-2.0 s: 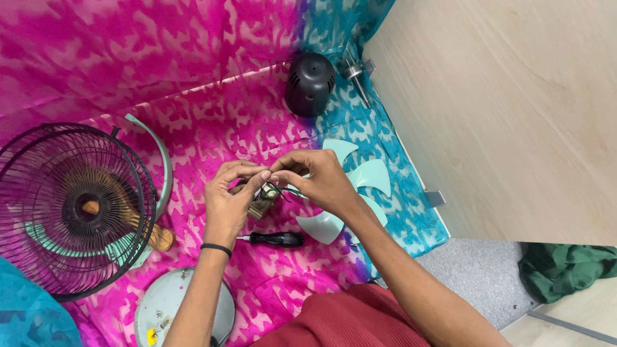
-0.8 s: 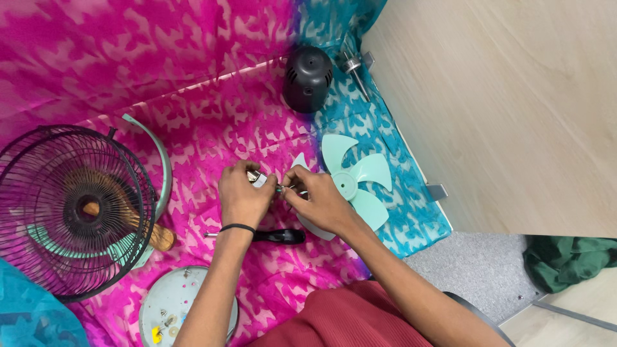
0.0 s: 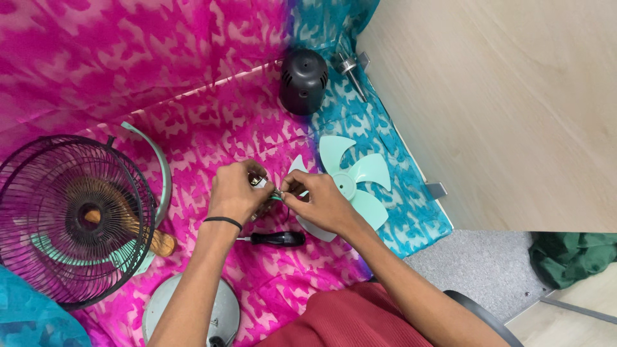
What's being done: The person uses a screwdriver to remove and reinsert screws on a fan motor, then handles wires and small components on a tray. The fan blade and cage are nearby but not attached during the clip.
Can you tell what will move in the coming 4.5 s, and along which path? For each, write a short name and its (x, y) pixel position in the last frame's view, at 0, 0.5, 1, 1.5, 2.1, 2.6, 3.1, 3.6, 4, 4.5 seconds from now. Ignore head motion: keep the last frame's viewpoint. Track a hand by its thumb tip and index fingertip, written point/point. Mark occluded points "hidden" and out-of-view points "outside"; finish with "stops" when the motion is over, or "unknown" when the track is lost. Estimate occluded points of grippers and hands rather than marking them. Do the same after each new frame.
left hand: (268, 184)/(259, 171) (275, 185)/(268, 173) (274, 191)/(252, 159) (274, 196)/(263, 164) (276, 195)/(267, 167) (277, 196)/(265, 166) (278, 194)/(266, 166) (277, 194)/(262, 164) stops
right hand: (283, 196)/(284, 190) (293, 189)/(293, 183) (274, 170)/(272, 164) (269, 175)/(271, 169) (274, 174)/(271, 167) (269, 173)/(272, 172) (270, 175)/(273, 178) (270, 173)/(271, 172) (267, 174)/(270, 177) (271, 177)/(271, 178)

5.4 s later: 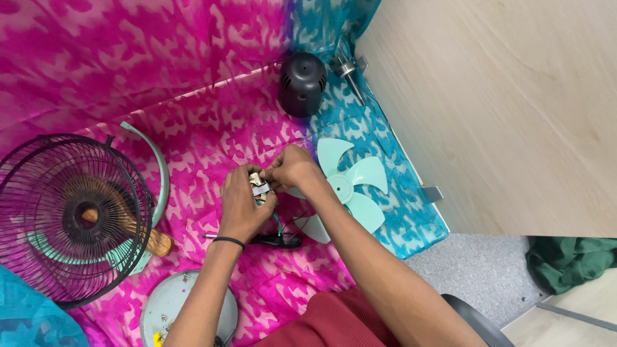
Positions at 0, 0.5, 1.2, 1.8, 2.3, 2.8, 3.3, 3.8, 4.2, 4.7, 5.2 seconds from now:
right hand: (263, 174)/(270, 177) (264, 175)/(270, 173) (260, 174)/(268, 176) (265, 173)/(270, 172) (259, 176)/(269, 179) (264, 174)/(269, 172) (265, 174)/(267, 174) (265, 175)/(269, 173) (262, 171)/(267, 170) (265, 174)/(264, 169) (263, 175)/(258, 168)

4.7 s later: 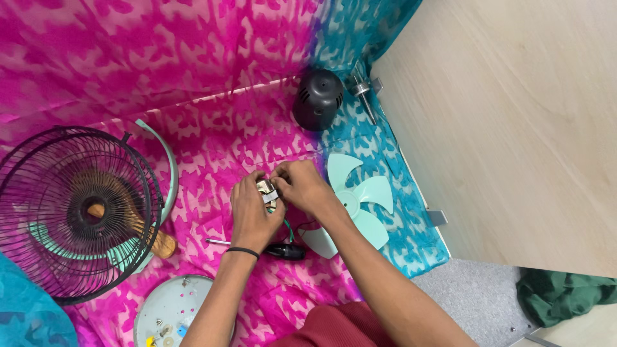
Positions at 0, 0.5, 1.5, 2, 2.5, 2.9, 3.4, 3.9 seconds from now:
fan motor stator with wires: (268, 196) (267, 195) (271, 194) (272, 190) (276, 190) stops
left hand: (278, 200)/(260, 173) (278, 199)/(264, 175) (278, 199)/(263, 174) (283, 189)/(263, 171) (290, 189)/(267, 167) (291, 193)/(273, 166) (294, 197)/(274, 168) (291, 197)/(277, 173)
right hand: (275, 181)/(274, 176) (274, 181)/(270, 175) (271, 180)/(274, 180) (270, 176)/(271, 176) (279, 174)/(282, 170) (284, 171)/(289, 172) (282, 184)/(287, 181) (280, 184)/(287, 186)

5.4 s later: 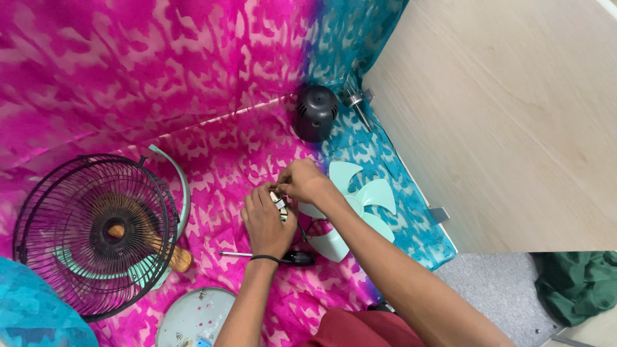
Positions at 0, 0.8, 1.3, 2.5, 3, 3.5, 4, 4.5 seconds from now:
right hand: (280, 189)/(280, 185) (281, 193)/(281, 189) (279, 194)/(281, 186) (286, 190)/(294, 193) (291, 187)/(292, 192) (287, 189)/(287, 183) (286, 189)/(284, 184) (285, 191)/(293, 195)

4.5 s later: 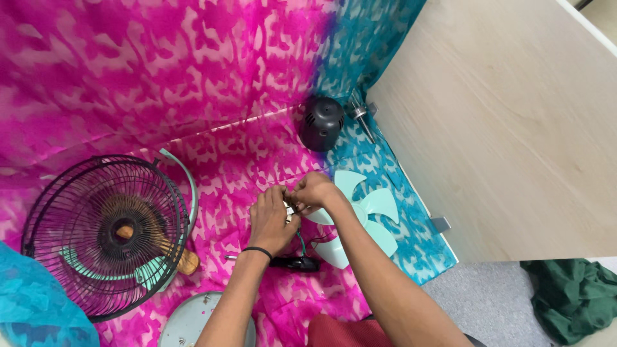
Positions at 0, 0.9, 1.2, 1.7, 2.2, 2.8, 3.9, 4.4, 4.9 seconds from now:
left hand: (296, 217)/(284, 191) (299, 216)/(284, 187) (298, 217)/(273, 177) (297, 217)/(274, 177) (297, 216)/(278, 180) (292, 214)/(275, 181) (297, 217)/(282, 196) (292, 217)/(280, 196) (287, 220)/(274, 201)
right hand: (287, 199)/(295, 203) (291, 194)/(296, 202) (288, 198)/(295, 204) (292, 199)/(294, 202) (291, 198)/(292, 199) (289, 198)/(289, 194) (290, 199)/(293, 198) (287, 203)/(291, 199) (285, 213)/(283, 200)

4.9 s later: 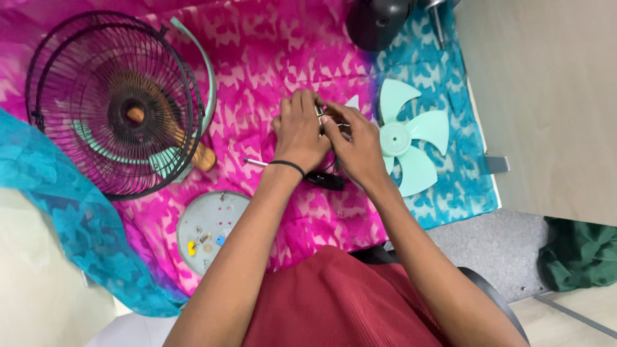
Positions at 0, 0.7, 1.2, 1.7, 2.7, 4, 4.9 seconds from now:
left hand: (325, 129)/(315, 103) (319, 129)/(311, 99) (321, 127)/(304, 93) (313, 132)/(305, 102) (323, 130)/(316, 99) (326, 131)/(317, 104) (335, 130)/(326, 110)
right hand: (326, 121)/(327, 104) (320, 123)/(322, 103) (318, 121)/(315, 102) (315, 121)/(314, 107) (332, 120)/(328, 103) (365, 96)/(360, 85) (326, 87)/(331, 86)

